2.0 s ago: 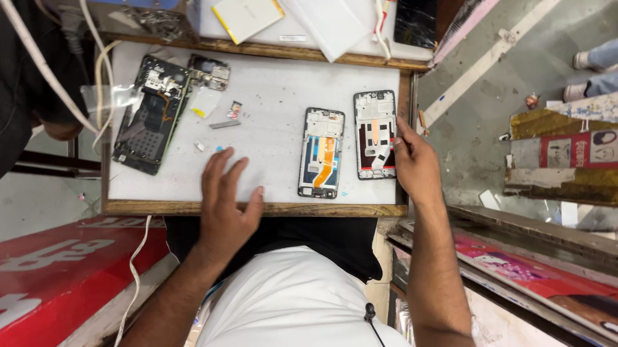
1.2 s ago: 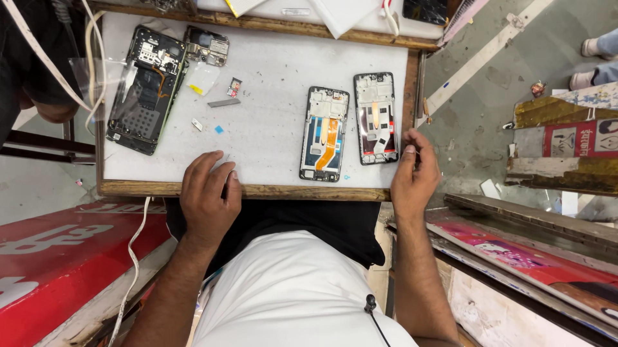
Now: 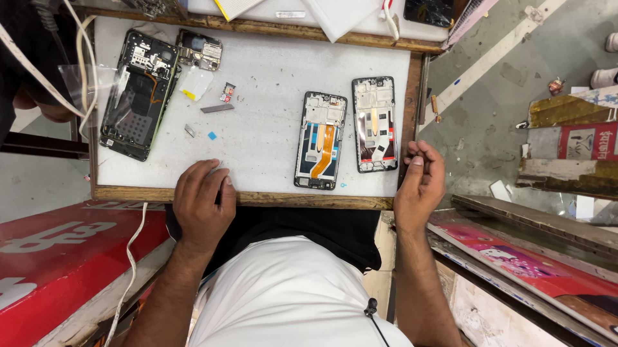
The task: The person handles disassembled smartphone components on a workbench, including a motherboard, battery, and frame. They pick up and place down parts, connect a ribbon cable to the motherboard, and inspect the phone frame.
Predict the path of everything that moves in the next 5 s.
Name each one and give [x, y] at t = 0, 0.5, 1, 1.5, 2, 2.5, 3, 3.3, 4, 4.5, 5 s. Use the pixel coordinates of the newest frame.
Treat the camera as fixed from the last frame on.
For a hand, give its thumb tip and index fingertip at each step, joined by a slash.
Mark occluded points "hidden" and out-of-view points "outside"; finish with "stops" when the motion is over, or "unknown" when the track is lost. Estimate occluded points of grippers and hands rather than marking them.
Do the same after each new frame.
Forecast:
phone frame with white cable and red strip: [375, 124] [374, 123] [419, 116] [392, 116] [366, 118] [363, 105] [369, 105] stops
phone frame with orange ribbon cable: [321, 141] [321, 141] [321, 141] [321, 141] [298, 129] [227, 107] [301, 130] stops
left hand: [226, 176]/[223, 169] [224, 181]/[221, 174] [223, 180]/[221, 171] [317, 187]/[307, 149] [297, 180]/[303, 140] [239, 160]/[212, 117] [307, 181]/[305, 136] [279, 179]/[274, 139] [202, 130]/[193, 114] [184, 83]/[189, 44] [184, 68]/[211, 40]
right hand: [418, 157]/[420, 143] [364, 165]/[395, 126] [452, 152]/[426, 131] [431, 146]/[401, 129] [354, 158]/[366, 135] [347, 156]/[349, 133] [343, 159]/[346, 143] [312, 169]/[318, 139] [326, 167]/[338, 177] [326, 169]/[333, 155] [339, 174]/[342, 186]

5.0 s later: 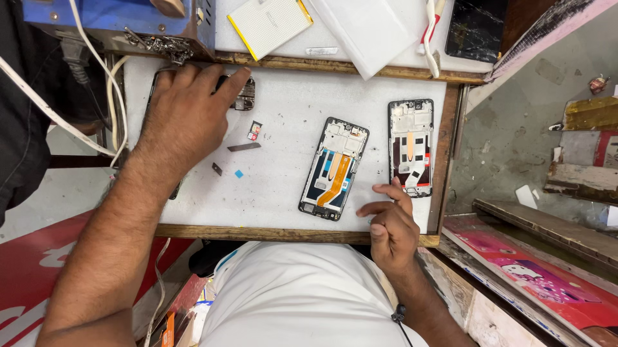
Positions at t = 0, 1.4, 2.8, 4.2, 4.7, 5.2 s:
small phone motherboard: [239, 93] [338, 184] [346, 179] [349, 172] [353, 181] [355, 174]
left hand: [211, 101]/[240, 71] [220, 95]/[219, 82] [173, 74]/[164, 65] [342, 205]/[346, 188] [333, 195]/[333, 179] [348, 213]/[351, 196]
right hand: [373, 223]/[373, 228] [366, 181]/[347, 159] [373, 171]/[351, 145] [351, 193]/[358, 166] [358, 199]/[365, 167] [351, 196]/[367, 166]

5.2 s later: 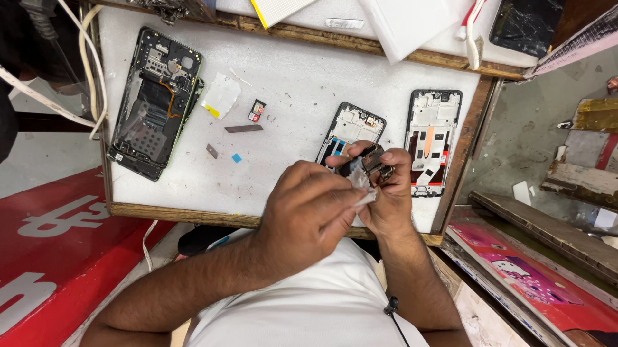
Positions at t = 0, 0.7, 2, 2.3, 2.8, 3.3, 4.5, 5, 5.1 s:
small phone motherboard: [368, 167] [367, 176] [360, 179] [358, 178] [388, 192] [391, 198] [340, 198] [337, 215] [340, 205]
crumpled white wiping tissue: [361, 184] [313, 164] [333, 191] [276, 147] [214, 47] stops
left hand: [357, 209]/[362, 193] [310, 169]/[313, 155] [333, 189]/[331, 171] [276, 137]/[275, 125] [220, 90]/[215, 56] [375, 249]/[379, 218] [333, 202]/[330, 177] [330, 214]/[326, 181] [335, 221]/[329, 178]
right hand: [360, 189]/[382, 158] [375, 184]/[381, 146] [364, 182]/[377, 169] [369, 179]/[381, 166] [397, 183]/[390, 163] [405, 191]/[393, 172] [371, 211]/[375, 203] [369, 235]/[370, 230] [374, 217]/[375, 207]

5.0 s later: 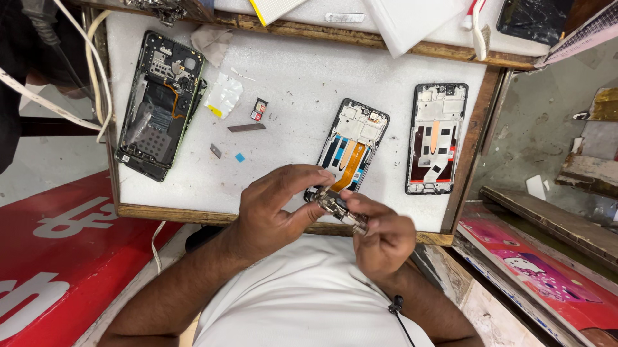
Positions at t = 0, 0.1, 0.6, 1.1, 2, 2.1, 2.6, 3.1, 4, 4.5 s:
small phone motherboard: [337, 208] [341, 199] [331, 192] [317, 143] [321, 134] [324, 130] [358, 119] [360, 123] stops
left hand: [330, 207]/[325, 173] [336, 215]/[327, 170] [315, 205]/[318, 166] [300, 164]/[301, 119] [307, 157]/[305, 111] [308, 153]/[310, 108] [336, 130]/[355, 91] [346, 108]/[357, 97] [345, 100]/[351, 99] [342, 104]/[348, 104]
right hand: [371, 229]/[372, 223] [376, 210]/[376, 200] [355, 207]/[359, 190] [365, 163]/[370, 133] [359, 163]/[372, 144] [360, 163]/[374, 145] [361, 163]/[378, 147] stops

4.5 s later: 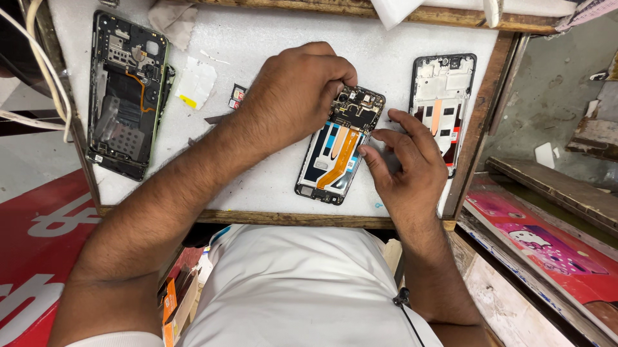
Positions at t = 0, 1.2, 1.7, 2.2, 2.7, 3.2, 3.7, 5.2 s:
phone frame with orange ribbon cable: [340, 146] [340, 146] [340, 146] [344, 150] [340, 156] [334, 195] [333, 195] [335, 202]
small phone motherboard: [356, 108] [357, 108] [357, 109] [360, 114] [350, 120] [349, 162] [349, 166] [353, 177]
left hand: [340, 84]/[346, 85] [332, 103]/[346, 83] [331, 87]/[338, 53] [323, 109]/[327, 64] [324, 153]/[337, 83] [334, 179]/[348, 121] [325, 189]/[338, 140] [322, 174]/[332, 150]
right hand: [360, 149]/[379, 134] [361, 150]/[365, 124] [361, 150]/[382, 112] [339, 196]/[364, 143] [377, 176]/[409, 129] [376, 173]/[375, 142] [372, 178]/[373, 148] [380, 192]/[384, 167]

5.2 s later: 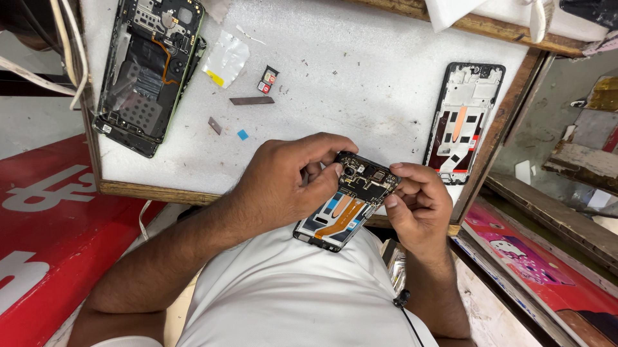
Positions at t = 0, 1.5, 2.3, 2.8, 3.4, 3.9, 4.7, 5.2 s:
phone frame with orange ribbon cable: [347, 201] [346, 202] [364, 206] [366, 206] [368, 204] [364, 203] [358, 195] [339, 202]
small phone motherboard: [366, 177] [360, 177] [375, 195] [377, 197] [377, 195] [374, 194] [368, 185] [352, 173]
left hand: [338, 171]/[350, 148] [352, 192]/[354, 158] [362, 212]/[366, 176] [362, 217]/[366, 179] [361, 217]/[368, 174] [359, 213]/[364, 173] [357, 203]/[359, 168] [349, 186]/[349, 155]
right hand: [389, 195]/[397, 170] [388, 183]/[374, 168] [402, 201]/[391, 186] [402, 196]/[389, 186] [403, 191]/[389, 180] [400, 191]/[385, 180] [425, 175]/[410, 169] [390, 188]/[381, 161]

